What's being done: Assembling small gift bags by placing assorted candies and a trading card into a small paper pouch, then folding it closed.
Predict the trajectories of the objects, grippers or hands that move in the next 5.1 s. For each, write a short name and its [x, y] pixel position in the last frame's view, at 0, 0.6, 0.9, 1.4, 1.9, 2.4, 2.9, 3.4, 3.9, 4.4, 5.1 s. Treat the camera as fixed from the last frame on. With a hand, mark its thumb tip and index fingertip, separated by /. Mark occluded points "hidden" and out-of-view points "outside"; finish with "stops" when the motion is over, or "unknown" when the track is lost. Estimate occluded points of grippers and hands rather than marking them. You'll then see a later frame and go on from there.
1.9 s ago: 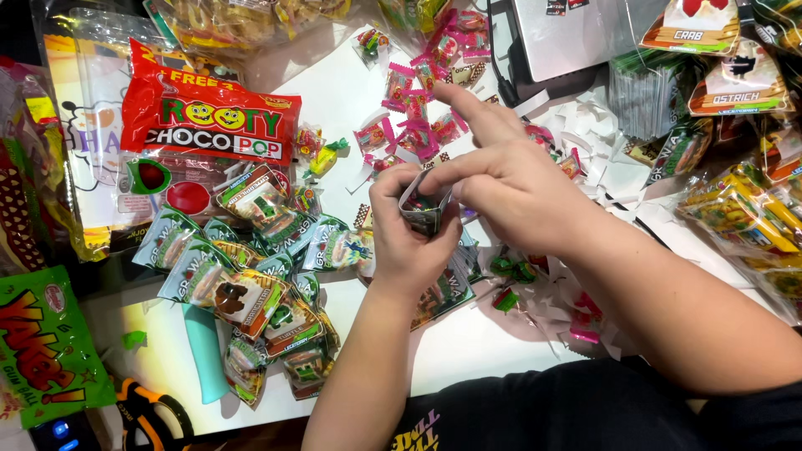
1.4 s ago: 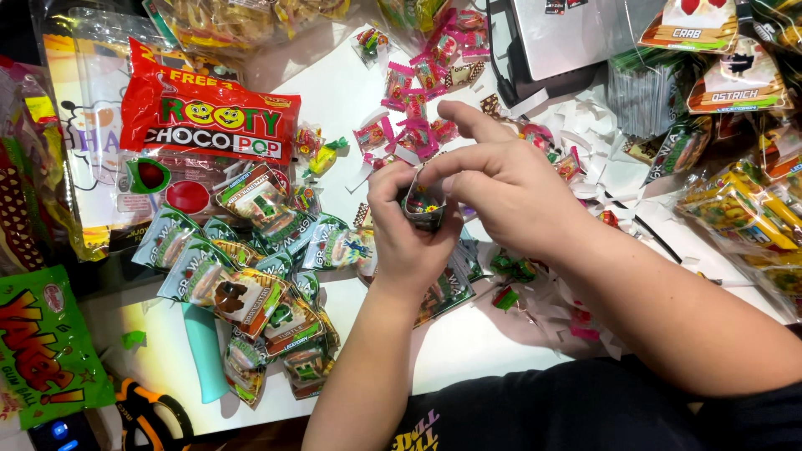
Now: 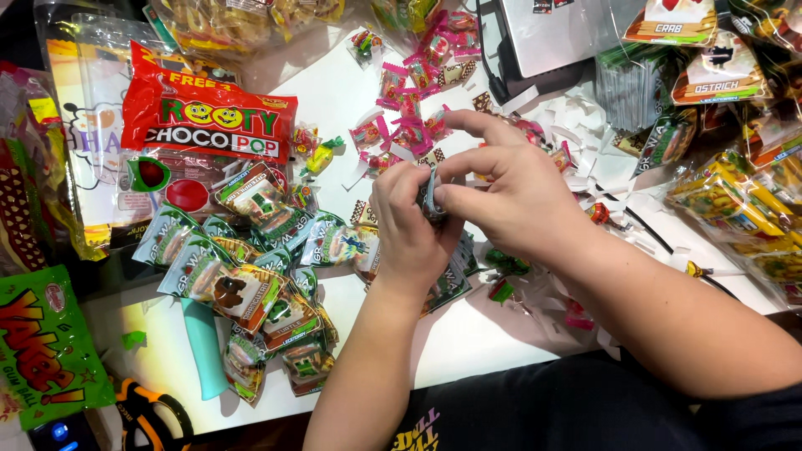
first printed paper pouch: [432, 197] [424, 219] [449, 228] [457, 238] [476, 266] [500, 238] [502, 249] [495, 258] [493, 210] [478, 217] [472, 230]
left hand: [455, 195]/[424, 175] [435, 248]/[442, 177] [478, 257]/[471, 199] [470, 259]/[486, 222] [490, 294]/[508, 252] [464, 244]/[514, 251] [468, 269]/[512, 249] [457, 278]/[515, 233] [467, 231]/[456, 174] [467, 220]/[462, 205] [490, 237]/[487, 216]
right hand: [445, 195]/[432, 185] [504, 198]/[516, 190] [497, 242]/[474, 215] [478, 261]/[489, 240] [485, 288]/[470, 275] [523, 243]/[511, 220] [519, 284]/[515, 246] [515, 282]/[505, 193] [499, 226]/[499, 176] [475, 225]/[466, 192] [484, 230]/[476, 231]

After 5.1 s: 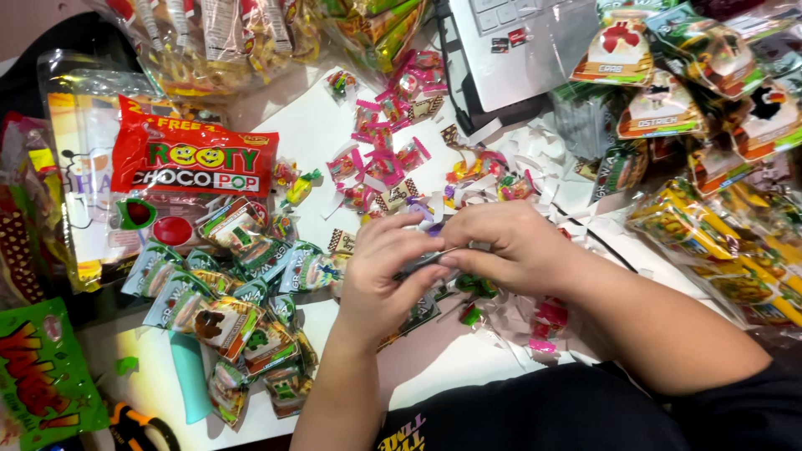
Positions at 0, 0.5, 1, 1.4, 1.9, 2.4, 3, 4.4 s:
first printed paper pouch: [432, 259] [456, 268] [421, 260] [424, 225] [421, 247] [424, 231] [439, 225] hidden
left hand: [448, 266]/[445, 246] [420, 246]/[425, 234] [362, 235]/[353, 185] [412, 233]/[398, 200] [405, 226]/[408, 224] [397, 230]/[403, 251] [415, 245]/[415, 233] [324, 210]/[325, 205]
right hand: [444, 259]/[437, 259] [453, 222]/[453, 231] [435, 275]/[407, 218] [423, 249]/[426, 190] [425, 262]/[416, 219] [434, 255]/[433, 188] [440, 240]/[432, 195] unknown

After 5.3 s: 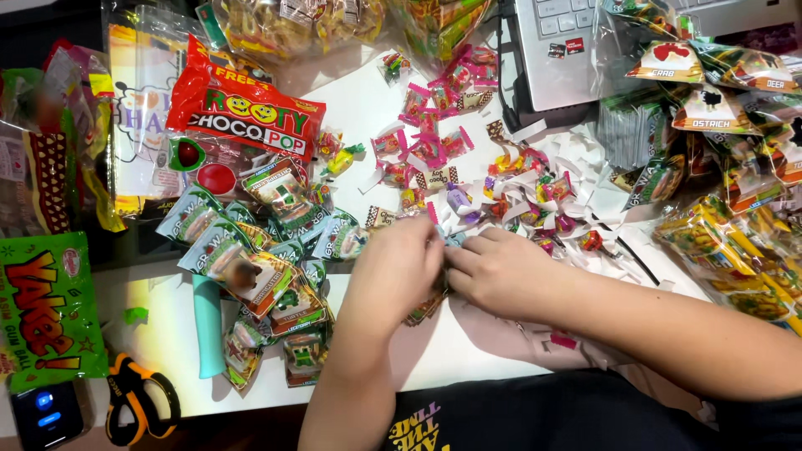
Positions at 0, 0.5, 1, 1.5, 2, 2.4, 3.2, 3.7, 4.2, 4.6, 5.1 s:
second printed paper pouch: [439, 269] [460, 259] [460, 252] [478, 253] [490, 239] [493, 226] [419, 221] [433, 224] [432, 214] [444, 227] [441, 232]
brown checkered wrapped candy: [475, 100] [475, 100] [475, 100] [475, 100] [475, 100] [475, 100] [477, 105] [468, 125] hidden hidden hidden
purple wrapped candy: [459, 199] [459, 199] [459, 199] [459, 199] [459, 199] [459, 199] [459, 199] [459, 199] [459, 199] [459, 199] [474, 187]
left hand: [440, 242]/[429, 241] [465, 290]/[432, 230] [481, 296]/[460, 207] [493, 296]/[488, 207] [500, 253]/[491, 207] [504, 256]/[486, 196] [439, 228]/[416, 180] [441, 218]/[411, 178] [438, 216]/[418, 179] [442, 223]/[421, 182] [439, 211]/[418, 186]
right hand: [457, 275]/[458, 272] [476, 259]/[471, 245] [506, 255]/[478, 245] [503, 254]/[487, 240] [514, 235]/[516, 222] [499, 253]/[527, 263] [487, 105]/[478, 92] [466, 136]/[477, 120] [490, 249]/[469, 234] [462, 168]/[459, 156] [480, 187]/[479, 179]

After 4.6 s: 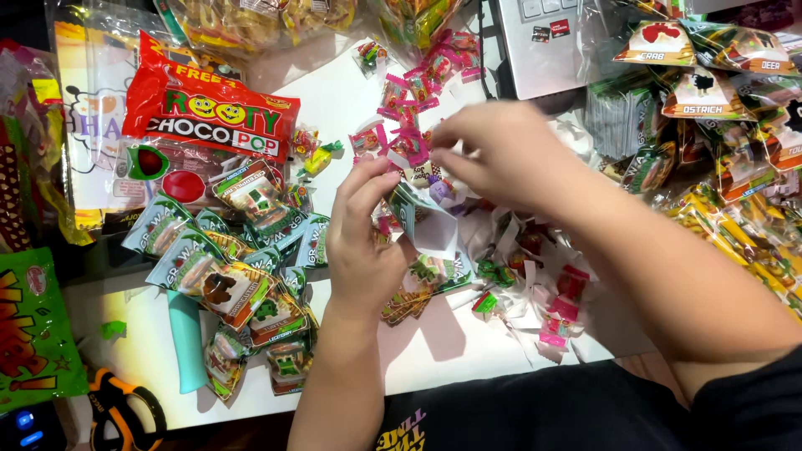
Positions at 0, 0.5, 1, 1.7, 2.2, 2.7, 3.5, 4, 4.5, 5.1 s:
second printed paper pouch: [424, 222] [420, 228] [422, 218] [420, 203] [409, 208] [395, 200] [380, 221] [412, 224] [282, 211] [224, 257]
purple wrapped candy: [441, 192] [453, 179] [446, 223] [424, 199] [409, 202] hidden hidden hidden [297, 208] hidden
pink wrapped candy: [409, 147] [409, 147] [409, 147] [409, 147] [409, 145] [417, 195] [382, 225] [334, 223] [286, 220] hidden
left hand: [420, 218]/[393, 178] [416, 206]/[390, 183] [438, 217]/[399, 180] [423, 206]/[396, 172] [430, 206]/[381, 173] [424, 202]/[365, 177] [401, 194]/[359, 203] [402, 205]/[386, 207] [333, 192]/[266, 199] [262, 237]/[207, 221]
right hand: [439, 160]/[436, 147] [460, 178]/[459, 169] [459, 249]/[465, 233] [473, 194]/[445, 195] [437, 141]/[408, 113] [426, 212]/[443, 198] [417, 234]/[396, 219] [425, 259]/[420, 235] [374, 115]/[355, 112] [333, 182]/[335, 175]

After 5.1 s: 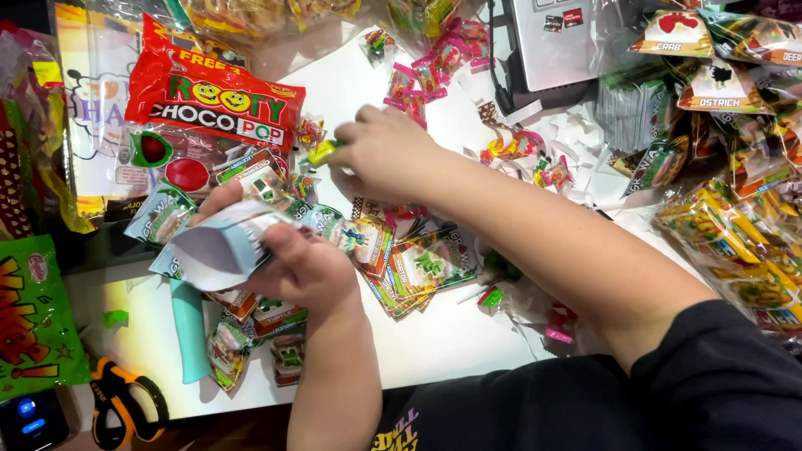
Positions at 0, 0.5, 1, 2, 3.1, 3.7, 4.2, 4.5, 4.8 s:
second printed paper pouch: [232, 247] [237, 253] [378, 199] [403, 202] [430, 205] [429, 203] [430, 203] stops
green and clear wrapped candy: [377, 44] [364, 41] [383, 89] [414, 219] hidden [434, 197] stops
left hand: [270, 227]/[214, 210] [255, 257]/[198, 216] [399, 192]/[335, 172] [436, 203]/[382, 182] [452, 220]/[424, 182] [456, 206]/[421, 180] [451, 210]/[423, 185] [457, 210]/[426, 179] [457, 211]/[428, 177]
right hand: [339, 174]/[340, 166] [379, 66]/[360, 35] [392, 101]/[386, 77] [428, 210]/[418, 190] [448, 235]/[445, 236] [465, 199]/[422, 188] [471, 194]/[431, 184] [465, 187]/[432, 184] [465, 187]/[430, 176]

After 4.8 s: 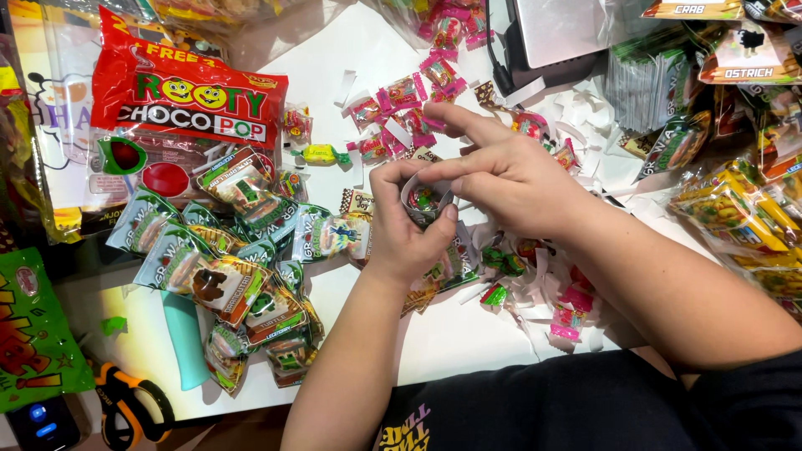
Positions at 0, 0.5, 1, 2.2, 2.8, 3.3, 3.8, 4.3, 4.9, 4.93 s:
second printed paper pouch: [426, 200] [429, 204] [442, 206] [457, 239] [462, 250] [462, 243] [453, 234] [460, 236] [460, 247] [461, 247]
green and clear wrapped candy: [424, 198] [429, 203] [440, 208] [447, 235] hidden hidden [452, 235] [457, 234] hidden hidden
left hand: [450, 208]/[417, 172] [454, 210]/[425, 178] [466, 219]/[430, 181] [472, 266]/[461, 209] [490, 286]/[476, 181] [478, 279]/[469, 187] [478, 255]/[459, 171] [479, 249]/[462, 165] [478, 246]/[471, 169] [478, 246]/[472, 169]
right hand: [457, 183]/[419, 172] [460, 190]/[422, 187] [454, 185]/[437, 178] [546, 236]/[516, 214] [483, 273]/[464, 256] [489, 258]/[473, 253] [487, 242]/[459, 208] [482, 233]/[459, 215] [479, 235]/[480, 219] [479, 235]/[481, 220]

